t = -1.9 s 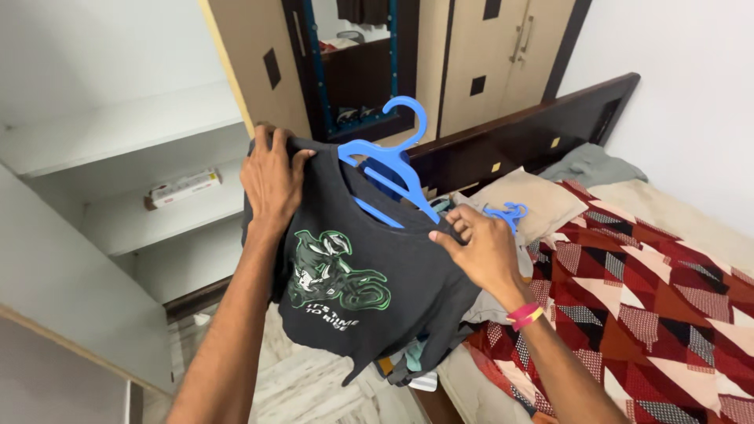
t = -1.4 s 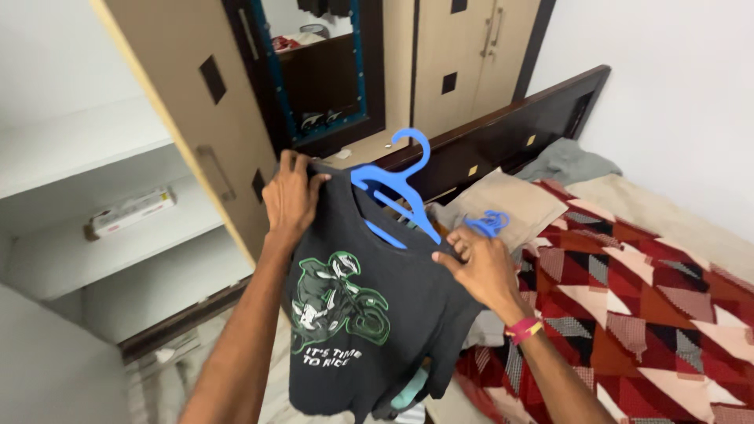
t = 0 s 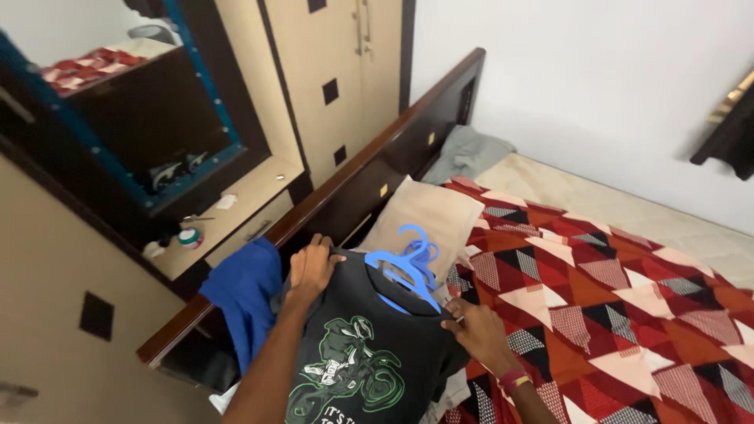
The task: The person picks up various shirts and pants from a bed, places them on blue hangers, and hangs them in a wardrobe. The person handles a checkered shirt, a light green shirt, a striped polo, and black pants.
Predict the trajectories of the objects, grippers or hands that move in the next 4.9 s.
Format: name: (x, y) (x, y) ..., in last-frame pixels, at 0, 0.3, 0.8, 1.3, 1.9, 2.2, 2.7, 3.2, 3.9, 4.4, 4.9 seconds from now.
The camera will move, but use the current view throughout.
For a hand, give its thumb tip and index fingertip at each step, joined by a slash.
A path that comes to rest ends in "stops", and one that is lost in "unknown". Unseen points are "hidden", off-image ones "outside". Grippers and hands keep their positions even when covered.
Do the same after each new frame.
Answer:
black motorcycle-print T-shirt on blue hanger: (359, 359) (373, 348) (386, 348) (382, 355) (376, 367) (366, 365) stops
left hand: (343, 257)/(328, 249) (355, 255)/(345, 246) (358, 258)/(360, 249) (366, 272)/(363, 251) (360, 322)/(362, 292) (329, 391)/(334, 357) (321, 398)/(326, 384) outside outside outside outside
right hand: (443, 324)/(450, 309) (453, 314)/(455, 302) (460, 303)/(459, 291) (457, 302)/(454, 291) (457, 368)/(465, 348) outside outside outside outside outside outside

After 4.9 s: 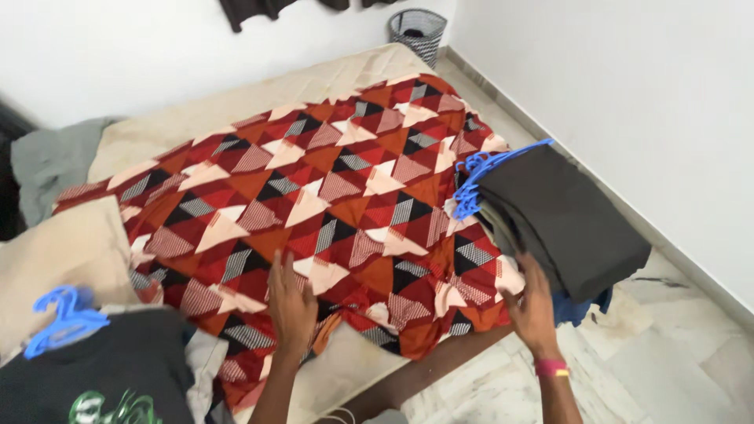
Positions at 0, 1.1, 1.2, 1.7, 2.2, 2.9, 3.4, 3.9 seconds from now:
black pants on blue hanger: (563, 221) (563, 221) (563, 221) (563, 221) (563, 221) (563, 221) (540, 202) (535, 204)
left hand: (309, 282)/(289, 257) (545, 118)/(537, 110) (557, 116)/(550, 110) (556, 109)/(550, 104) (530, 97)/(520, 84) (488, 134)/(475, 131) (474, 174)/(456, 168) (471, 190)/(450, 181)
right hand: (502, 289)/(521, 257) (710, 139)/(735, 109) (715, 137)/(736, 109) (688, 127)/(698, 106) (656, 105)/(664, 85) (559, 124)/(555, 110) (531, 160)/(527, 145) (534, 159)/(530, 151)

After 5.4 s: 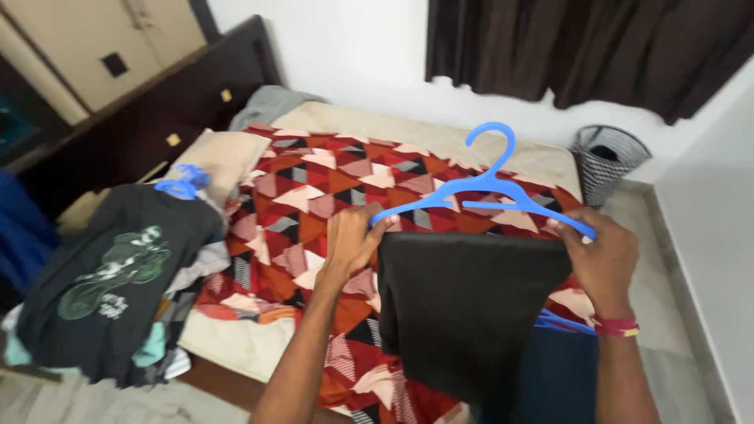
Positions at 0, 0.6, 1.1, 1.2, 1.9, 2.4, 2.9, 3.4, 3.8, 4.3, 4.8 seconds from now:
black pants on blue hanger: (465, 306) (254, 312) (204, 346) (190, 333) outside outside outside outside outside outside outside
left hand: (396, 219)/(379, 224) (225, 229)/(215, 223) (166, 236)/(153, 241) (148, 230)/(137, 234) outside outside outside unknown
right hand: (552, 224)/(562, 222) (394, 230)/(405, 225) (333, 216)/(346, 208) (321, 202)/(332, 194) (156, 89)/(156, 86) outside outside outside outside unknown

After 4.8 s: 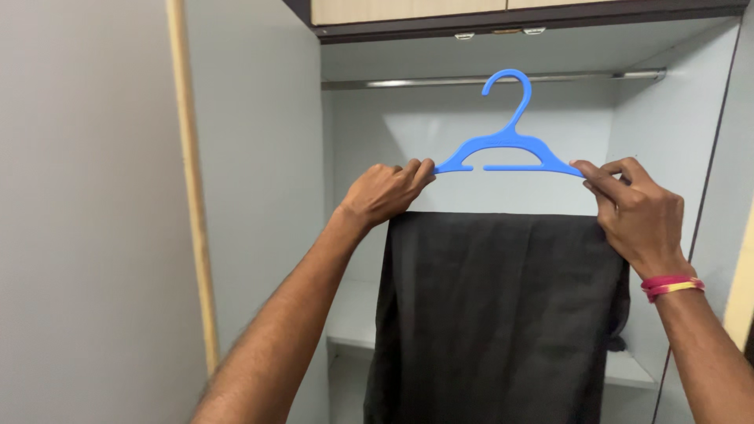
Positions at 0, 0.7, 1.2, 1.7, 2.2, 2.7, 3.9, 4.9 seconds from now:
black pants on blue hanger: (501, 316) (537, 233) (505, 172) (528, 145) (561, 149) (572, 145) (592, 136) (581, 133)
left hand: (430, 180)/(416, 173) (507, 121)/(492, 118) (504, 110)/(506, 86) (526, 125)/(535, 96) (545, 121)/(552, 94) (614, 107)/(621, 81) (663, 88)/(668, 72) (666, 86)/(666, 71)
right hand: (591, 185)/(576, 172) (656, 110)/(661, 98) (637, 69)/(645, 56) (668, 26)/(670, 20) (732, 32)/(751, 18) (710, 32)/(723, 7) (715, 38)/(724, 9) (680, 47)/(697, 7)

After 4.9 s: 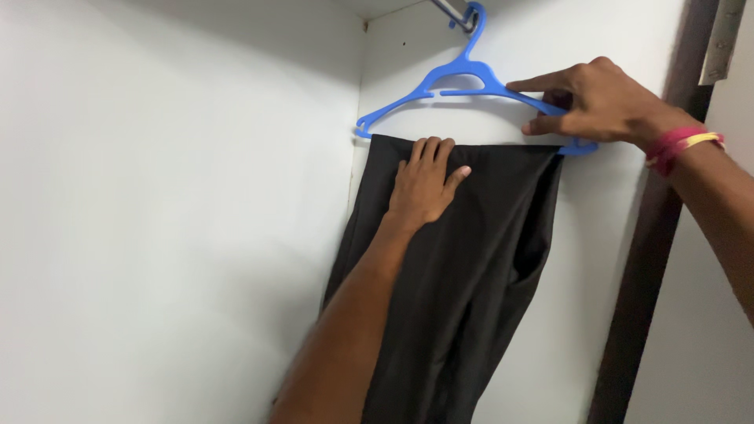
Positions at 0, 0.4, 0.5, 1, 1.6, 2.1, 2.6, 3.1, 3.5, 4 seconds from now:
black pants on blue hanger: (450, 259) (450, 258) (451, 257) (457, 255) (464, 268) (534, 346) (534, 346) (534, 346) (534, 346) hidden
left hand: (469, 170)/(449, 143) (458, 170)/(441, 142) (456, 169)/(439, 141) (456, 171)/(442, 141) (460, 182)/(448, 145) (544, 160)/(552, 100) (656, 140)/(664, 81) outside outside unknown
right hand: (523, 136)/(519, 83) (511, 134)/(513, 85) (510, 139)/(511, 89) (509, 142)/(513, 91) (514, 127)/(524, 100) (650, 78)/(648, 45) outside outside unknown

